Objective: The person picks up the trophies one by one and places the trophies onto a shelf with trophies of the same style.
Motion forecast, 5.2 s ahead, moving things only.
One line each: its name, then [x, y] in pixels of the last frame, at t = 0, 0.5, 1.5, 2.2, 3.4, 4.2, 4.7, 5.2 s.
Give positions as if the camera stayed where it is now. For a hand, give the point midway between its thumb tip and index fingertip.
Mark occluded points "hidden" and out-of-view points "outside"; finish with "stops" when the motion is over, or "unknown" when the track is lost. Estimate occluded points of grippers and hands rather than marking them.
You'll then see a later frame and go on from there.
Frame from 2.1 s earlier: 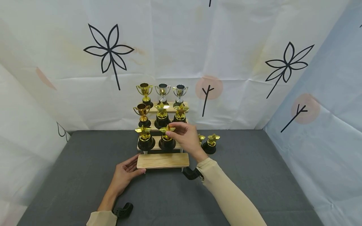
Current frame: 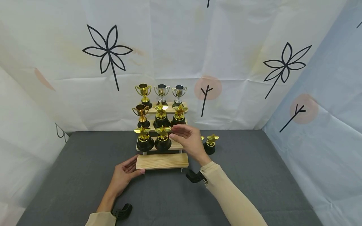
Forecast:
right hand: [171, 132] [178, 135] [193, 137] [204, 138] [220, 139] [223, 142] [221, 142] [218, 139]

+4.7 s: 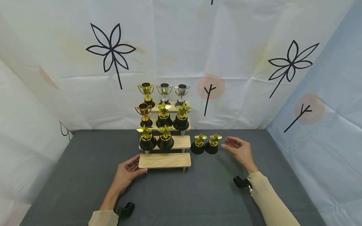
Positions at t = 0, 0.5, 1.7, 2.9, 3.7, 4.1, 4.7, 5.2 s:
gold star trophy with black base: [212, 144] [212, 144] [212, 145] [212, 145] [213, 146] [216, 146] [213, 145] [205, 143]
right hand: [224, 142] [221, 139] [215, 138] [214, 139] [216, 140] [218, 140] [215, 139] [205, 137]

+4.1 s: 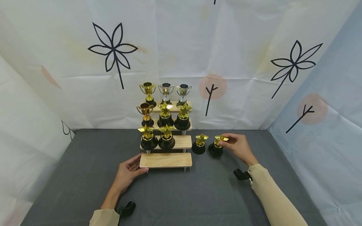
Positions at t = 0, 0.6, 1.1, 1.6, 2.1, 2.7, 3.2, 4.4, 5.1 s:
gold star trophy with black base: [217, 146] [215, 145] [206, 143] [197, 142] [189, 140] [186, 139] stops
right hand: [219, 140] [216, 139] [206, 137] [197, 134] [190, 133] [186, 132] [184, 132] [184, 131] [192, 132]

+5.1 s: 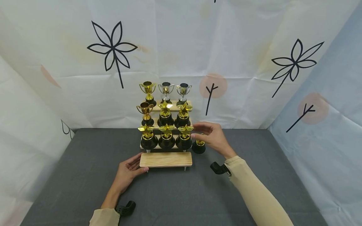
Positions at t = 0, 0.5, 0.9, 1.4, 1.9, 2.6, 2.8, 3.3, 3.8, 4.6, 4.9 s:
gold star trophy with black base: [199, 145] [199, 145] [199, 145] [199, 145] [199, 144] [200, 144] [199, 144] [199, 144] [200, 144] [205, 145] [208, 147]
right hand: [192, 131] [199, 132] [204, 131] [205, 134] [202, 137] [201, 139] [200, 138] [200, 139] [201, 138] [207, 138] [209, 140]

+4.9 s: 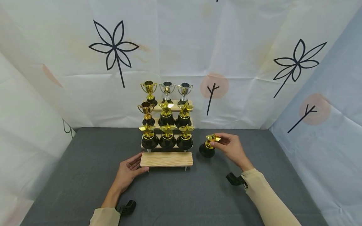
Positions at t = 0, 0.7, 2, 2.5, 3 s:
gold star trophy with black base: [209, 147] [205, 153] [174, 160] [165, 159] [158, 157]
right hand: [210, 140] [207, 147] [174, 153] [164, 152] [156, 151]

